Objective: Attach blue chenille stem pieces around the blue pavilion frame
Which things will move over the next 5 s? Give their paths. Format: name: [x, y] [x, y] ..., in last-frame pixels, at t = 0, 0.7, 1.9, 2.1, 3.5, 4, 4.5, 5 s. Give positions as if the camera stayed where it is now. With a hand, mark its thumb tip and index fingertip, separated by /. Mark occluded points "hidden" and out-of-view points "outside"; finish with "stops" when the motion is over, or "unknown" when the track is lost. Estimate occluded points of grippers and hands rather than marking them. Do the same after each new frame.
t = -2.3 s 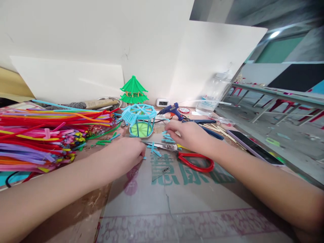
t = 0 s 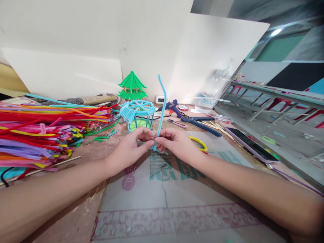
long blue chenille stem: [164, 109] [172, 106] [177, 106] [176, 106] [168, 111] [168, 109] stops
left hand: [154, 141]/[154, 138] [157, 144]/[156, 151] [157, 145]/[156, 152] [157, 146]/[155, 152] [159, 150]/[158, 150] [158, 150]/[155, 150] stops

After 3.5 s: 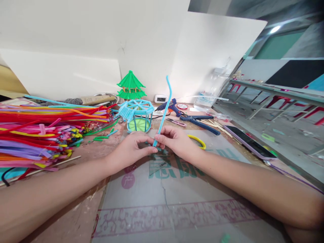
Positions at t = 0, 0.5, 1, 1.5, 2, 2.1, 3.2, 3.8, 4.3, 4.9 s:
red and yellow scissors: [194, 143] [194, 143] [194, 143] [194, 143] [194, 143] [194, 143] [182, 145] [202, 135] [194, 145] [194, 145]
long blue chenille stem: [167, 109] [166, 108] [167, 108] [166, 106] [168, 105] [167, 104] [162, 100] [156, 99] [164, 100] [163, 99]
short blue chenille piece: [154, 144] [153, 144] [154, 145] [153, 146] hidden hidden [152, 135] [150, 132] [152, 136] [152, 137]
left hand: [158, 149]/[157, 149] [157, 149]/[154, 149] [157, 150]/[154, 149] [159, 151]/[154, 150] [157, 145]/[155, 152] [157, 145]/[154, 153] [155, 139]/[151, 150] [153, 137]/[151, 146] [154, 140]/[153, 148] [155, 141]/[153, 149]
right hand: [153, 136]/[158, 140] [152, 139]/[157, 142] [153, 138]/[157, 141] [152, 140]/[158, 143] [152, 140]/[156, 143] [153, 140]/[156, 143] [191, 147]/[176, 138] [196, 143]/[186, 134] [186, 155]/[179, 145] [185, 155]/[181, 147]

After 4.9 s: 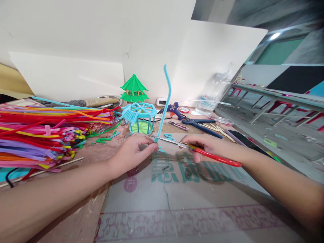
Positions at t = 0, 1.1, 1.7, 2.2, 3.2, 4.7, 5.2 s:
red and yellow scissors: [197, 150] [199, 150] [198, 151] [198, 151] [199, 150] hidden [186, 159]
long blue chenille stem: [167, 103] [169, 105] [169, 104] [168, 104] [158, 114] [160, 123] [159, 124]
left hand: [158, 145]/[156, 152] [159, 146]/[158, 153] [159, 145]/[157, 154] [159, 146]/[157, 153] [160, 145]/[154, 156] [157, 139]/[153, 149] [157, 143]/[155, 145]
right hand: [189, 159]/[184, 151] [193, 159]/[186, 151] [190, 159]/[187, 152] [192, 160]/[187, 152] [192, 153]/[183, 152] unknown

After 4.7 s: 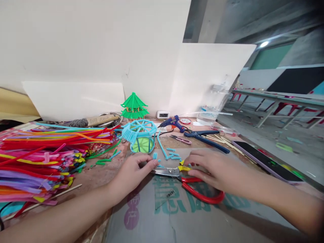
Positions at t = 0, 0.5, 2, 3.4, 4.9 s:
long blue chenille stem: [160, 142] [159, 143] [168, 137] [167, 138] [172, 137]
short blue chenille piece: [154, 157] [157, 160] [156, 160] [157, 166] hidden
left hand: [158, 160]/[154, 172] [158, 166]/[157, 167] [158, 164]/[158, 167] [158, 165]/[157, 174] [160, 167]/[160, 173]

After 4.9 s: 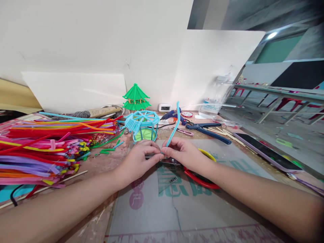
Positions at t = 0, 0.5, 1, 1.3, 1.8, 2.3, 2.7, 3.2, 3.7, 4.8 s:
long blue chenille stem: [177, 125] [170, 124] [172, 129] [174, 126] [172, 126] [172, 127] [166, 126] [169, 126] [170, 124] [162, 123]
short blue chenille piece: hidden [160, 149] [162, 156] [162, 154] [162, 152] [162, 154] [161, 149] [163, 157] hidden [157, 146]
right hand: [160, 150]/[161, 152] [162, 149]/[162, 153] [159, 151]/[165, 154] [161, 149]/[164, 154] [161, 149]/[167, 152] [162, 149]/[166, 153] [161, 150]/[163, 153] [161, 151]/[166, 155] [162, 151]/[166, 156] unknown

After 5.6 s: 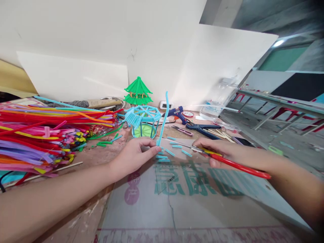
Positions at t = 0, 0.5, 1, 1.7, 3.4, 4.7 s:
red and yellow scissors: [214, 156] [206, 160] [203, 160] [204, 160] [196, 161] [198, 163]
long blue chenille stem: [165, 118] [171, 120] [172, 119] [174, 119] [163, 123] [176, 111]
left hand: [161, 148]/[155, 156] [162, 152]/[158, 158] [162, 152]/[159, 159] [163, 152]/[159, 159] [157, 143]/[154, 154] [160, 141]/[160, 148]
right hand: [206, 160]/[193, 152] [197, 166]/[187, 156] [195, 168]/[187, 157] [195, 168]/[188, 158] [196, 162]/[186, 158] [166, 134]/[167, 130]

